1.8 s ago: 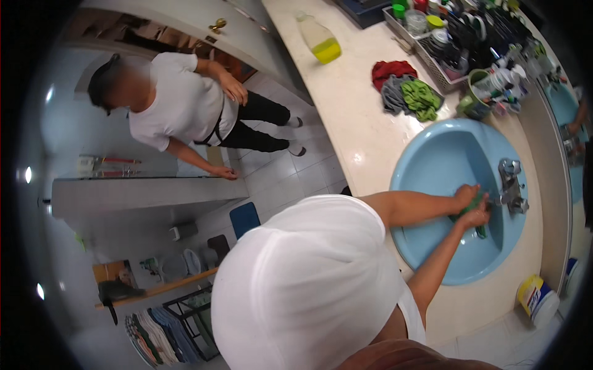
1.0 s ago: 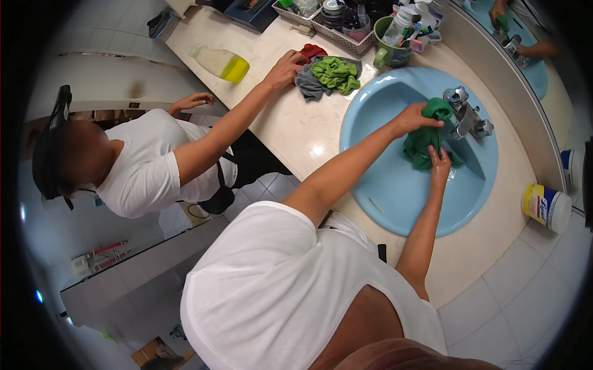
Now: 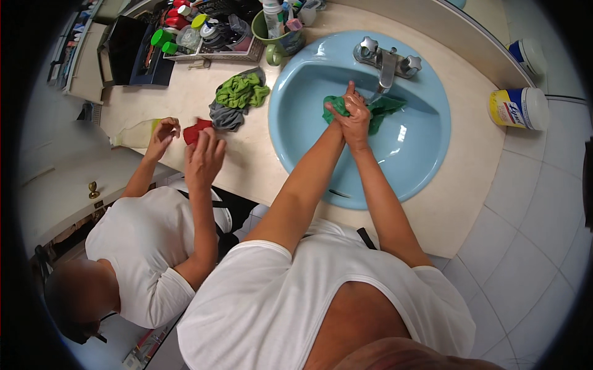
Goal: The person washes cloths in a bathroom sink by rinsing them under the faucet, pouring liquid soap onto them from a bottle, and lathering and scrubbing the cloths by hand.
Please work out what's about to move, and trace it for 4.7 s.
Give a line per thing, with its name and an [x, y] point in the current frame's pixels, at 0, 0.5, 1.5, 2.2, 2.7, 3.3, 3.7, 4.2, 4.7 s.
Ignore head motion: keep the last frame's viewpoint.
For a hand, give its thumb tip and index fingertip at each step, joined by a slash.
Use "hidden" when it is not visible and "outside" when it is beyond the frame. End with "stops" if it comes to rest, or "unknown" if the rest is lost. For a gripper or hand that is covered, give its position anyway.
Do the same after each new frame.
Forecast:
dark green cloth: [369, 113] [397, 130] [400, 130] [411, 129] [405, 136] [410, 152] [420, 154] [414, 168] [447, 191]
left hand: [337, 86]/[356, 88] [401, 117]/[401, 124] [395, 146]/[405, 109] [405, 116]/[414, 112] [401, 113]/[405, 116] [413, 124]/[416, 126] [430, 128]/[438, 134] [420, 139]/[424, 143] [414, 181]/[426, 153]
right hand: [332, 103]/[341, 98] [390, 108]/[395, 117] [427, 126]/[420, 122] [405, 139]/[422, 123] [403, 151]/[419, 138] [428, 136]/[424, 135] [428, 142]/[439, 140] [430, 160]/[436, 155] [486, 190]/[482, 184]

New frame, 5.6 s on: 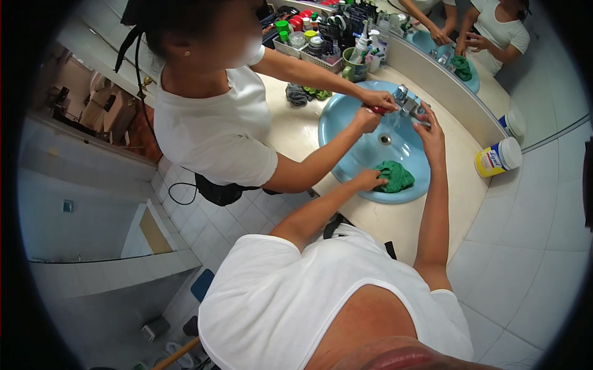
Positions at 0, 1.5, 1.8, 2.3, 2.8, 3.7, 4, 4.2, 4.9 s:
dark green cloth: [394, 177] [370, 187] [374, 184] [380, 179] [379, 176] [371, 167] stops
clear bottle of yellow soap: [234, 68] [234, 68] [234, 68] [266, 57] [442, 141] [452, 205] [452, 205] [454, 206] [454, 200]
left hand: [388, 180]/[379, 179] [366, 181]/[370, 173] [361, 161]/[365, 153] [367, 181]/[368, 174] [375, 172]/[360, 168] [444, 211]/[451, 194] [444, 212]/[451, 195] [445, 211]/[452, 194] [448, 207]/[452, 189]
right hand: [416, 123]/[425, 103] [239, 61]/[231, 42] [230, 64]/[219, 49] [277, 36]/[281, 30] [467, 138]/[475, 135] [467, 211]/[475, 204] [463, 210]/[473, 200] [466, 211]/[475, 205] [478, 205]/[485, 199]

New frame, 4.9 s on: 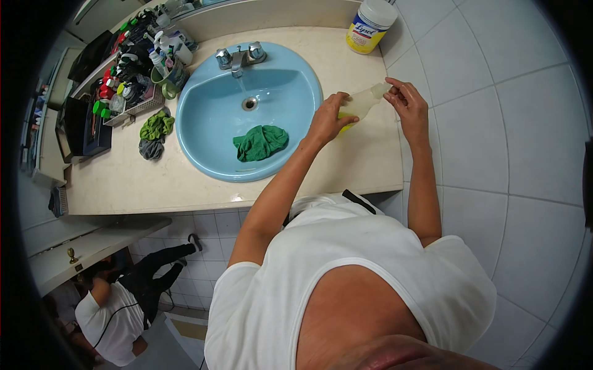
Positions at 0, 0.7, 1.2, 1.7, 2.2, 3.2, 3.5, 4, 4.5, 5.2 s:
dark green cloth: [260, 142] [260, 142] [260, 142] [260, 129] [225, 128] [241, 118] [239, 116] [260, 90] [244, 95] [247, 129]
clear bottle of yellow soap: [358, 106] [343, 114] [349, 120] [345, 118] [362, 113] [363, 115] [366, 118] [365, 118] [361, 134] [350, 135]
left hand: [358, 118]/[347, 96] [349, 123]/[339, 102] [315, 121]/[304, 99] [259, 116]/[253, 107] [235, 89]/[234, 84] [244, 84]/[250, 84] [260, 117]/[252, 107] [259, 85]/[258, 83] [236, 96]/[246, 89] [252, 110]/[251, 117]
right hand: [387, 93]/[391, 80] [363, 110]/[369, 85] [341, 120]/[342, 98] [337, 117]/[339, 98] [356, 111]/[362, 96] [355, 114]/[361, 99] [356, 116]/[364, 100] [357, 117]/[363, 100] [356, 132]/[362, 113] [342, 134]/[337, 106]

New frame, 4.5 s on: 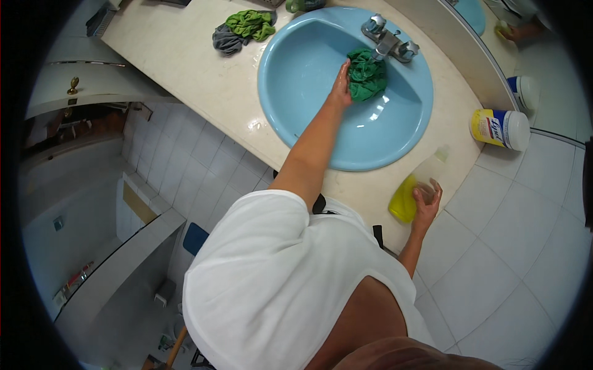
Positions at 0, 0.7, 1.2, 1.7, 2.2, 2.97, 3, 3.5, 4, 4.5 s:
dark green cloth: [366, 76] [351, 111] [345, 114] [342, 114] [330, 124] stops
clear bottle of yellow soap: [416, 189] [411, 191] [400, 162] [399, 138] [394, 146] [385, 155] stops
left hand: [350, 60]/[362, 61] [355, 88]/[347, 88] [346, 130]/[340, 91] [348, 127]/[339, 96] [348, 106]/[352, 96] [364, 112]/[365, 106] [364, 113]/[364, 106] [364, 114]/[373, 106] [368, 114]/[373, 110] [360, 108]/[363, 110]
right hand: [416, 188]/[432, 179] [410, 188]/[426, 163] [401, 166]/[404, 138] [399, 140]/[399, 116] [391, 148]/[391, 122] [385, 164]/[390, 136] [385, 164]/[391, 136] [387, 169]/[391, 139] [387, 167]/[394, 139] [384, 165]/[393, 139]

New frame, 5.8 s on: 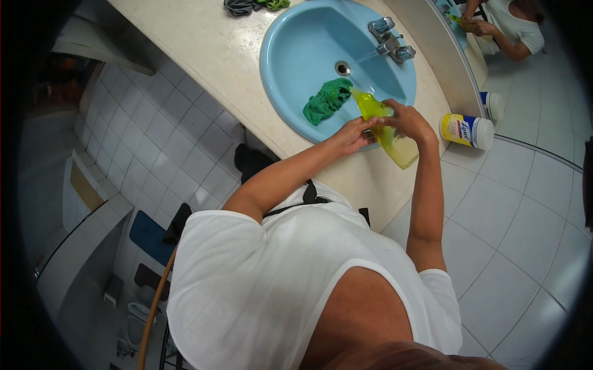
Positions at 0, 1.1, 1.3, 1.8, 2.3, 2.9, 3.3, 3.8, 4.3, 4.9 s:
clear bottle of yellow soap: [385, 129] [383, 135] [378, 137] [371, 144] [360, 135] [384, 102] [385, 99] [368, 107] [350, 106] [381, 114]
lime green cloth: [272, 4] [272, 4] [272, 4] outside [342, 65] [343, 54] stops
gray cloth: [240, 6] [240, 6] [240, 6] [271, 10] [320, 59] [321, 65] [323, 73] [307, 68] stops
left hand: [375, 115]/[381, 118] [376, 123]/[379, 121] [351, 100]/[351, 88] [282, 7]/outside [300, 78]/[308, 72] [327, 68]/[327, 51] [320, 77]/[327, 70] [337, 114]/[337, 109] [350, 114]/[355, 114] [381, 121]/[384, 121]
right hand: [382, 121]/[386, 105] [383, 132]/[384, 111] [384, 140]/[389, 122] [385, 147]/[381, 130] [362, 131]/[372, 124] [380, 102]/[382, 86] [383, 100]/[383, 86] [365, 105]/[378, 92] [351, 107]/[362, 94] [382, 113]/[394, 103]

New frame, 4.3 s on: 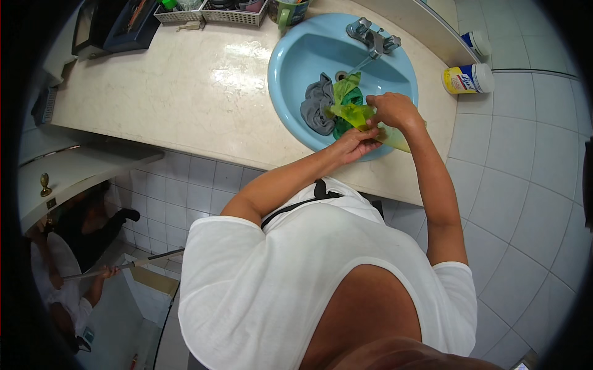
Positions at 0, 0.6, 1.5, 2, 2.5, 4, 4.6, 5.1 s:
dark green cloth: [347, 116] [347, 116] [347, 116] [347, 116] [347, 116] [340, 92] [342, 128] [347, 124]
clear bottle of yellow soap: [373, 124] [401, 121] [393, 134] [387, 120] [318, 73] [209, 17] stops
lime green cloth: [346, 88] [346, 88] [346, 88] [346, 88] [346, 88] [361, 73] [347, 91] [347, 91]
gray cloth: [318, 105] [318, 105] [318, 105] [318, 105] [318, 105] [334, 63] [324, 113] [325, 108]
left hand: [375, 128]/[377, 124] [403, 123]/[404, 120] [397, 139]/[400, 135] [380, 110]/[371, 83] [318, 14]/[322, 5] [354, 70]/[355, 62] [351, 65]/[352, 69] [342, 121]/[349, 103]
right hand: [374, 123]/[376, 106] [400, 116]/[405, 101] [398, 132]/[401, 116] [387, 127]/[396, 110] [319, 82]/[324, 56] [352, 72]/[362, 71] [352, 105]/[351, 97] [391, 44]/[398, 33]

